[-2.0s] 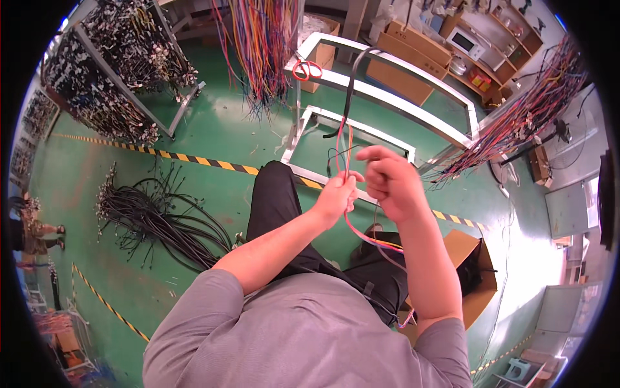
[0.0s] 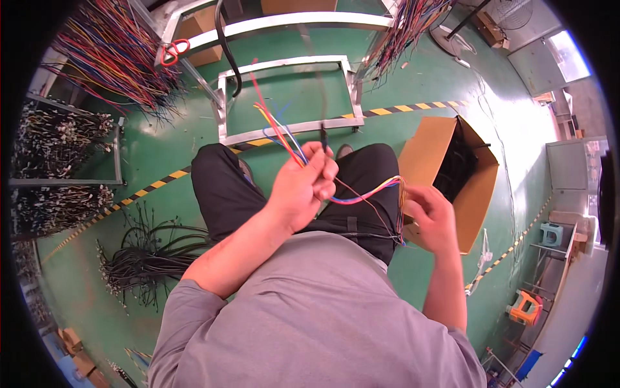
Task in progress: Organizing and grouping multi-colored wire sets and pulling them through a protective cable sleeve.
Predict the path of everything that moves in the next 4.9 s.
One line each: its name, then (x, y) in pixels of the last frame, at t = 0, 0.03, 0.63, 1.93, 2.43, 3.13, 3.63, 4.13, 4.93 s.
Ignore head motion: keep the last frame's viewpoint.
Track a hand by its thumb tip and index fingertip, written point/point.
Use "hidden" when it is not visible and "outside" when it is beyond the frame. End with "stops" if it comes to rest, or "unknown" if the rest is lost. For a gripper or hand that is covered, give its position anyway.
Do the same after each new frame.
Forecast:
multi-colored wire bundle with black connector: (320, 184) (322, 186) (306, 192) (311, 209) (312, 208) (310, 212) stops
left hand: (319, 150)/(328, 152) (325, 154)/(333, 156) (326, 172)/(334, 177) (338, 192)/(333, 200) (330, 189)/(345, 181) (332, 198)/(344, 212) (324, 191)/(340, 214) (326, 194)/(341, 207) (329, 195)/(340, 200)
right hand: (414, 209)/(413, 195) (398, 199)/(397, 182) (345, 156)/(329, 156) (346, 183)/(331, 176) (348, 182)/(330, 179) (347, 188)/(328, 189) (344, 188)/(324, 186) (344, 185)/(322, 187) (349, 190)/(345, 185)

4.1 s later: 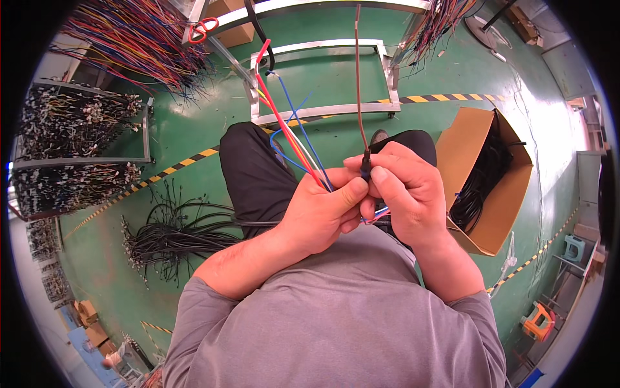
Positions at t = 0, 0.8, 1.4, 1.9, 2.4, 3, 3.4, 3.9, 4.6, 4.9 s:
left hand: (359, 177)/(374, 191) (362, 178)/(373, 184) (367, 182)/(374, 199) (352, 166)/(367, 188) (362, 176)/(374, 202) (359, 176)/(372, 206) (362, 178)/(376, 200) (361, 177)/(375, 203) (358, 176)/(370, 204) (355, 172)/(369, 201)
right hand: (379, 168)/(354, 169) (384, 174)/(380, 167) (384, 183)/(389, 184) (375, 175)/(367, 162) (379, 172)/(371, 168) (381, 170)/(374, 171) (381, 172)/(369, 172) stops

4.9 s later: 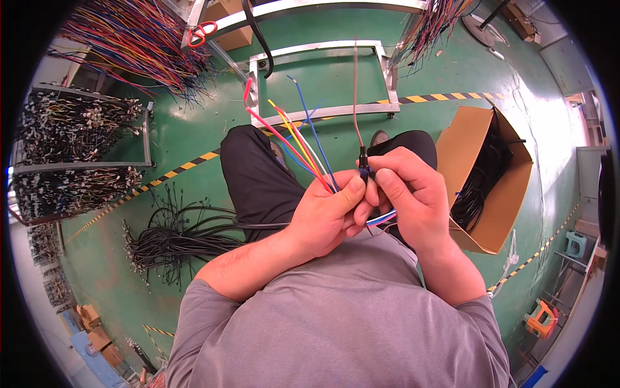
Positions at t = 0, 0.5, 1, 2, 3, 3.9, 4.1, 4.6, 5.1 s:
left hand: (356, 172)/(372, 201) (364, 179)/(370, 182) (365, 182)/(368, 189) (362, 176)/(364, 172) (345, 164)/(363, 173) (354, 165)/(360, 174) (355, 166)/(357, 176) (359, 172)/(353, 177) (355, 168)/(352, 157)
right hand: (380, 174)/(369, 168) (376, 171)/(374, 168) (379, 173)/(381, 176) (372, 168)/(369, 165) (376, 164)/(371, 161) (382, 154)/(376, 150) (383, 155)/(373, 150) (378, 162)/(376, 153) (377, 155)/(362, 159)

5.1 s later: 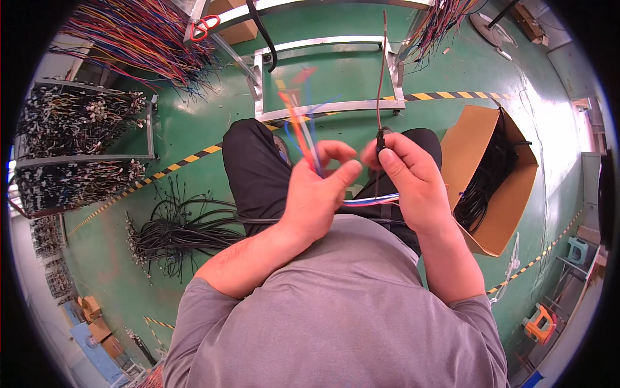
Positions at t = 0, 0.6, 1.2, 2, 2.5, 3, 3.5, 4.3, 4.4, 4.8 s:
left hand: (356, 165)/(354, 153) (350, 160)/(360, 166) (351, 161)/(362, 169) (350, 160)/(360, 167) (352, 163)/(362, 169) (353, 164)/(364, 171) (351, 165)/(362, 171) (357, 166)/(367, 177) (353, 161)/(364, 171) (355, 162)/(361, 168)
right hand: (379, 152)/(364, 156) (369, 179)/(350, 179) (371, 183)/(354, 188) (372, 177)/(353, 184) (370, 187)/(363, 198) (375, 192)/(356, 195) (371, 189)/(350, 188) (373, 193)/(356, 194) (368, 191)/(359, 179) (371, 189)/(372, 177)

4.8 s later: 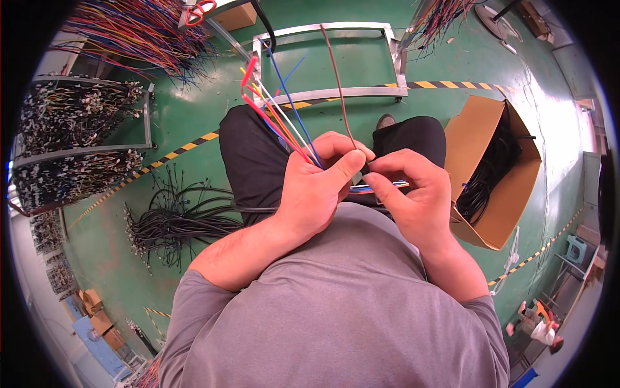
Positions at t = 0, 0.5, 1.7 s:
left hand: (357, 150)/(363, 157) (365, 163)/(369, 162) (362, 167)/(367, 160)
right hand: (373, 179)/(374, 166) (379, 174)/(380, 174) (387, 162)/(381, 169)

